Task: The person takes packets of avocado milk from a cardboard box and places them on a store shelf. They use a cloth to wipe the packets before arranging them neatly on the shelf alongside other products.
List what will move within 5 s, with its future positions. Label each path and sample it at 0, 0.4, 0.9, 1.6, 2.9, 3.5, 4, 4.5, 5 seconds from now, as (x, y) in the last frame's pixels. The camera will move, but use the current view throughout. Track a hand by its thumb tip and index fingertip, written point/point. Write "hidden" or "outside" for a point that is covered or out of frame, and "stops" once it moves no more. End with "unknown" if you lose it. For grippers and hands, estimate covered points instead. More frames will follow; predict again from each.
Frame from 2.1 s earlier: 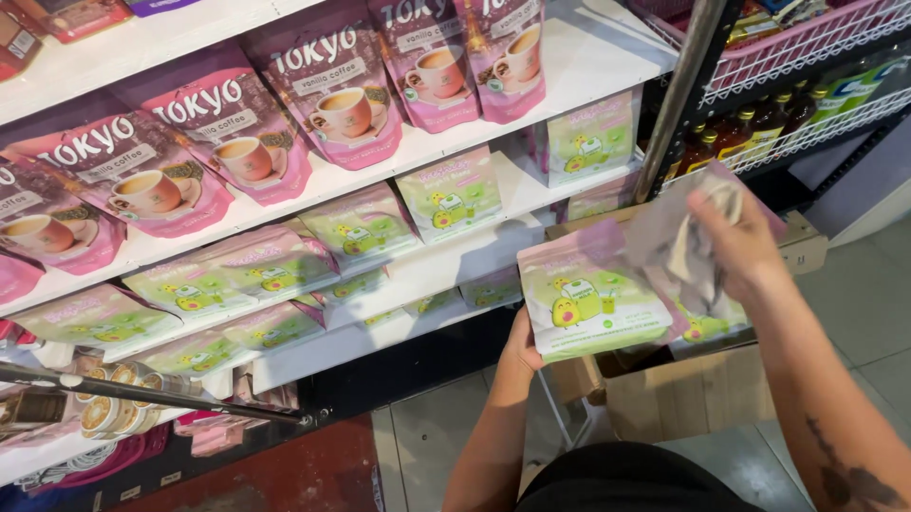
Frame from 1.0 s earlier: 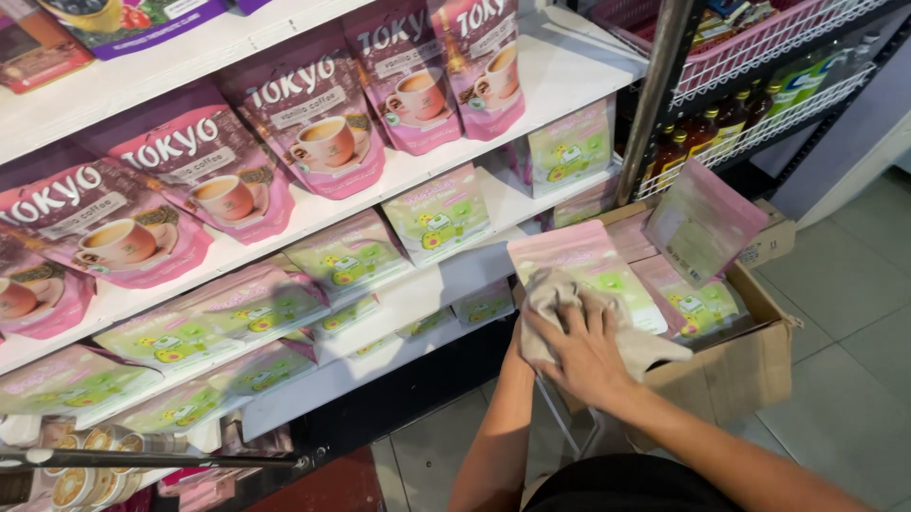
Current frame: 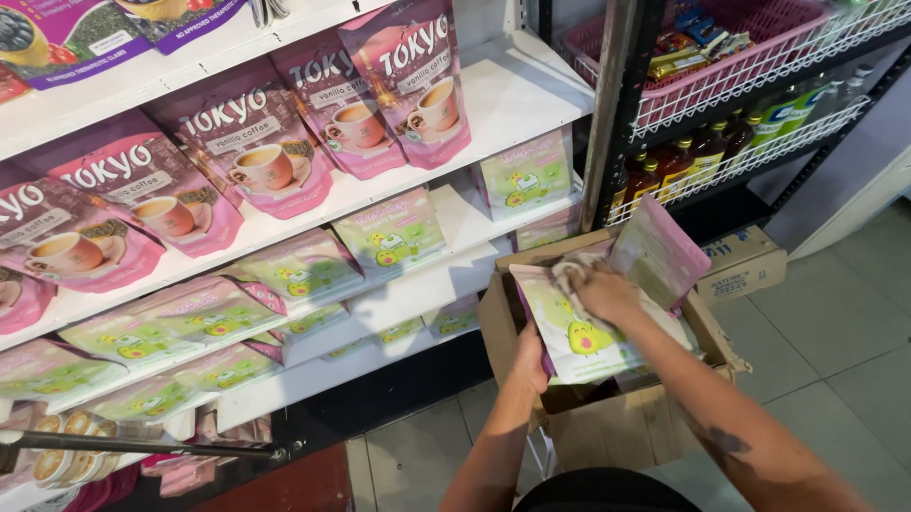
beige wiping cloth: (584, 279) (544, 329) (630, 332) (699, 279) (675, 246) (607, 64) (715, 116) (812, 246) (776, 222)
pink and green avocado milk packet: (576, 324) (554, 309) (557, 311) (593, 276) (568, 224) (536, 70) (552, 71) stops
pink and green avocado milk packet: (660, 253) (660, 253) (660, 253) (660, 253) (660, 253) (660, 253) (671, 240) (680, 230) (639, 248)
left hand: (539, 314)/(563, 311) (511, 309)/(538, 303) (524, 301)/(554, 303) (582, 285)/(569, 281) (530, 224)/(525, 219) (535, 111)/(502, 101) (587, 158)/(563, 118) (707, 275)/(666, 238) (620, 241)/(618, 236)
right hand: (571, 271)/(578, 271) (526, 366)/(518, 328) (610, 298)/(603, 293) (701, 289)/(707, 250) (667, 254)/(680, 232) (575, 92)/(636, 59) (692, 120)/(732, 91) (868, 237)/(856, 222) (807, 217)/(819, 191)

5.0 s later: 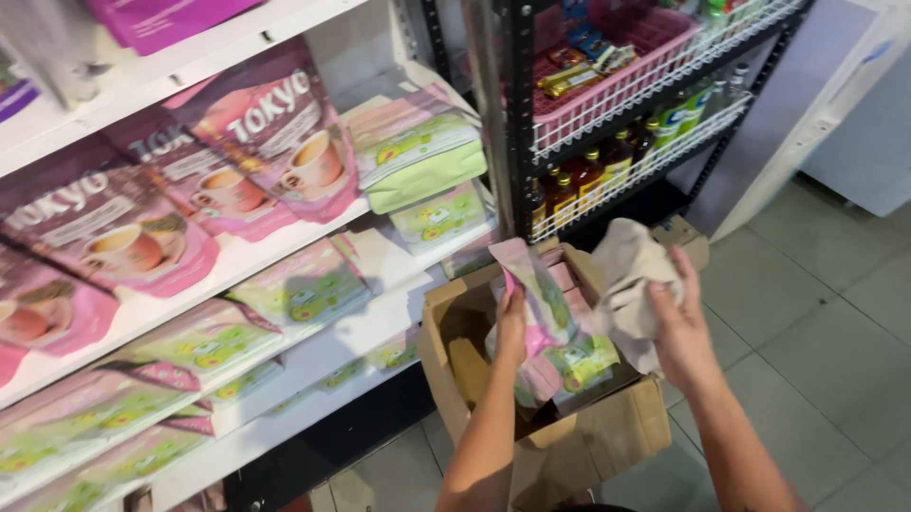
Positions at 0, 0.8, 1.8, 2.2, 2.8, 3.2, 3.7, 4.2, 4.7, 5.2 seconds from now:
beige wiping cloth: (635, 284) (484, 335) (493, 329) (577, 360) (458, 362) (453, 298) (432, 356) (504, 369) (517, 368) (517, 368)
pink and green avocado milk packet: (413, 148) (413, 148) (413, 148) (413, 148) (413, 148) (413, 148) (413, 148) (413, 148) (413, 148) (393, 143)
pink and green avocado milk packet: (535, 296) (465, 302) (452, 309) (483, 324) (428, 321) (424, 363) (451, 317) (396, 343) (390, 289) (400, 304)
left hand: (517, 290)/(517, 283) (456, 337)/(471, 320) (435, 326)/(457, 312) (435, 324)/(450, 311) (420, 316)/(440, 297) (432, 327)/(428, 296) (440, 324)/(435, 300) (393, 321)/(405, 305) (367, 319)/(396, 300) (374, 311)/(395, 301)
right hand: (657, 281)/(669, 249) (462, 376)/(457, 340) (472, 346)/(486, 306) (562, 338)/(541, 322) (446, 376)/(450, 335) (449, 296)/(467, 274) (395, 377)/(404, 333) (455, 311)/(484, 274) (453, 310)/(471, 269) (417, 125)/(422, 141)

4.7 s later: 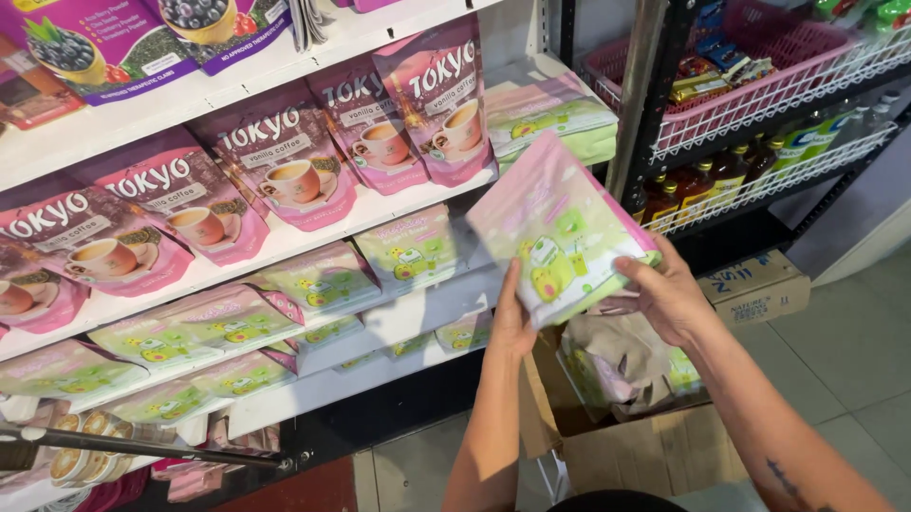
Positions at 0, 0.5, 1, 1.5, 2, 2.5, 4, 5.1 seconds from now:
pink and green avocado milk packet: (548, 117) (557, 104) (590, 203) (457, 347) (379, 406) (396, 351) (343, 391) (343, 391)
pink and green avocado milk packet: (559, 230) (550, 254) (527, 287) (413, 371) (349, 419) (365, 378) (399, 341) (409, 232)
left hand: (514, 263)/(535, 254) (516, 259)/(529, 257) (505, 258)/(532, 260) (412, 357)/(449, 358) (352, 408)/(380, 409) (338, 382)/(361, 371) (363, 357)/(376, 345) (394, 332)/(341, 331)
right hand: (616, 260)/(626, 230) (589, 88)/(576, 109) (633, 223)/(648, 216) (506, 371)/(525, 351) (407, 417)/(424, 402) (433, 350)/(443, 332) (420, 374)/(427, 335) (425, 255)/(436, 223)

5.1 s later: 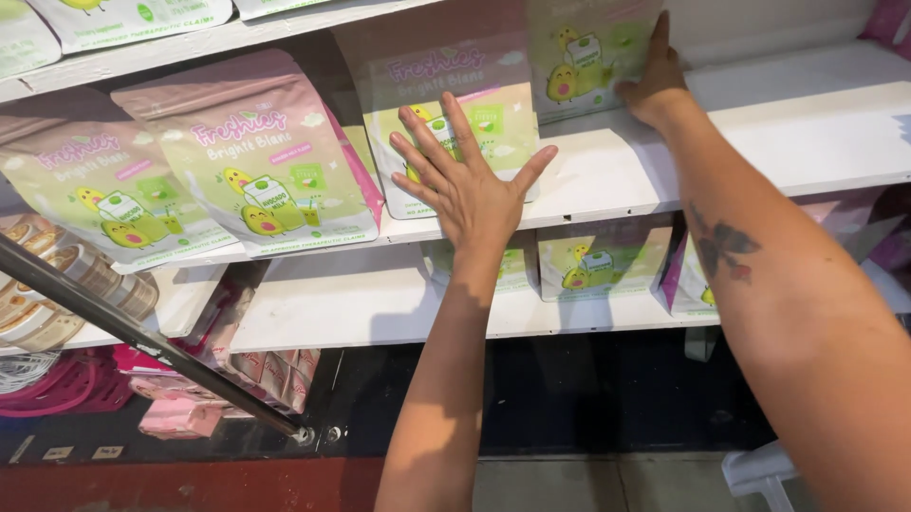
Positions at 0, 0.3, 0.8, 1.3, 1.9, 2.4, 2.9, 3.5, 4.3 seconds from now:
pink and green avocado milk packet: (591, 50) (588, 58) (598, 10) hidden hidden hidden hidden hidden hidden
left hand: (556, 155)/(444, 98) (553, 157)/(457, 95) (530, 143)/(494, 87) outside unknown
right hand: (613, 93)/(665, 11) (583, 108)/(663, 33) (544, 178)/(560, 103) outside unknown

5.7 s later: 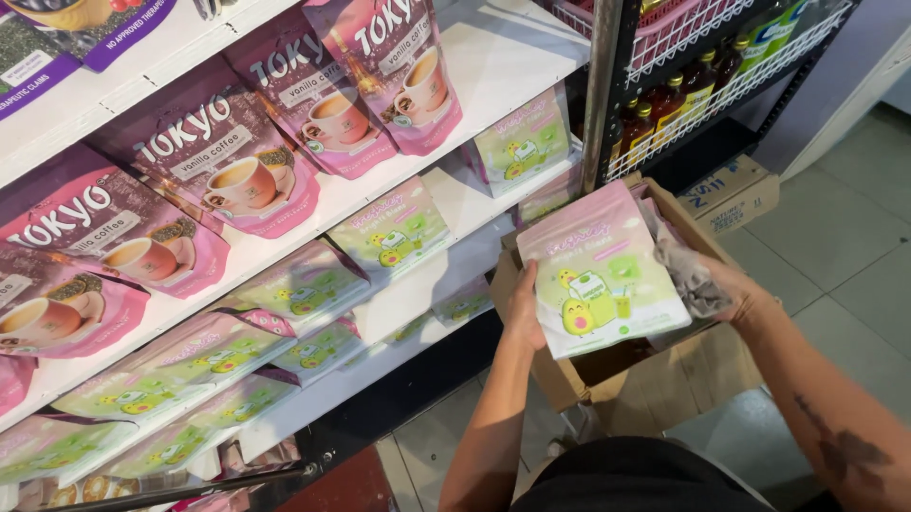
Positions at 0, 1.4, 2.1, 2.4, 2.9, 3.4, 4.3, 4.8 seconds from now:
beige wiping cloth: (690, 277) (608, 225) (671, 228) (662, 232) (679, 263) (711, 265) (735, 246) (601, 249)
pink and green avocado milk packet: (601, 273) (607, 279) (626, 231) (597, 254) (564, 277) (564, 281) (559, 291) hidden
pink and green avocado milk packet: (628, 221) (628, 221) (628, 221) (628, 221) (628, 221) (628, 221) (654, 289) (627, 267)
left hand: (532, 261)/(550, 256) (579, 297)/(603, 289) (640, 280)/(587, 243) (578, 284)/(567, 273) (574, 298)/(539, 292) (569, 301)/(526, 302) (644, 296)/(631, 297) (567, 279)/(575, 263)
right hand: (667, 250)/(642, 260) (614, 228)/(613, 204) (656, 226)/(653, 217) (643, 235)/(631, 228) (678, 237)/(668, 248) (711, 244)/(696, 252) (739, 236)/(743, 226) (585, 263)/(586, 225)

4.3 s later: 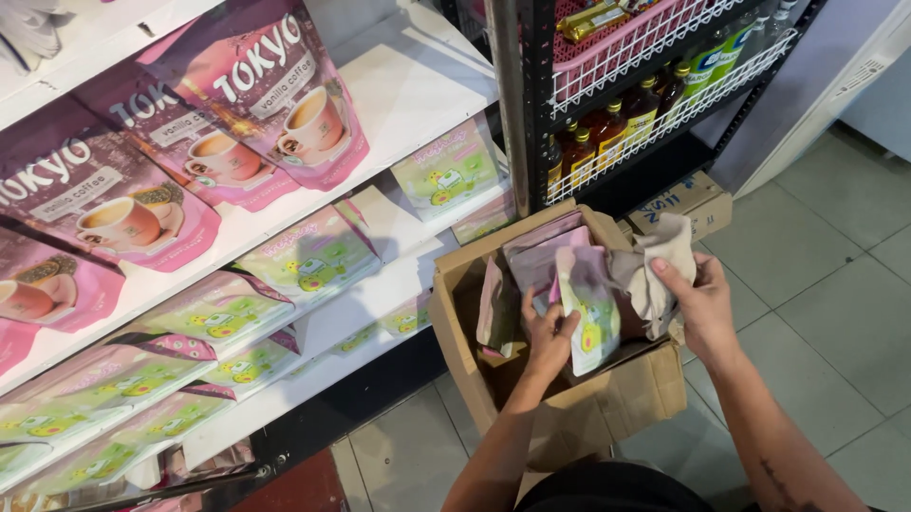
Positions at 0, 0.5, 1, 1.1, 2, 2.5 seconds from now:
beige wiping cloth: (658, 273) (521, 272) (497, 264) (515, 240) (613, 253) (610, 261)
pink and green avocado milk packet: (587, 309) (530, 315) (540, 320) (512, 332) (479, 351) (527, 301)
left hand: (577, 315)/(566, 315) (497, 297)/(509, 279) (494, 299)/(505, 283) (489, 290)/(501, 277) (474, 289)/(494, 276) (506, 282)/(484, 278)
right hand: (661, 264)/(669, 253) (503, 286)/(508, 246) (494, 281)/(512, 245) (515, 255)/(537, 224) (610, 235)/(592, 250) (603, 274)/(604, 249)

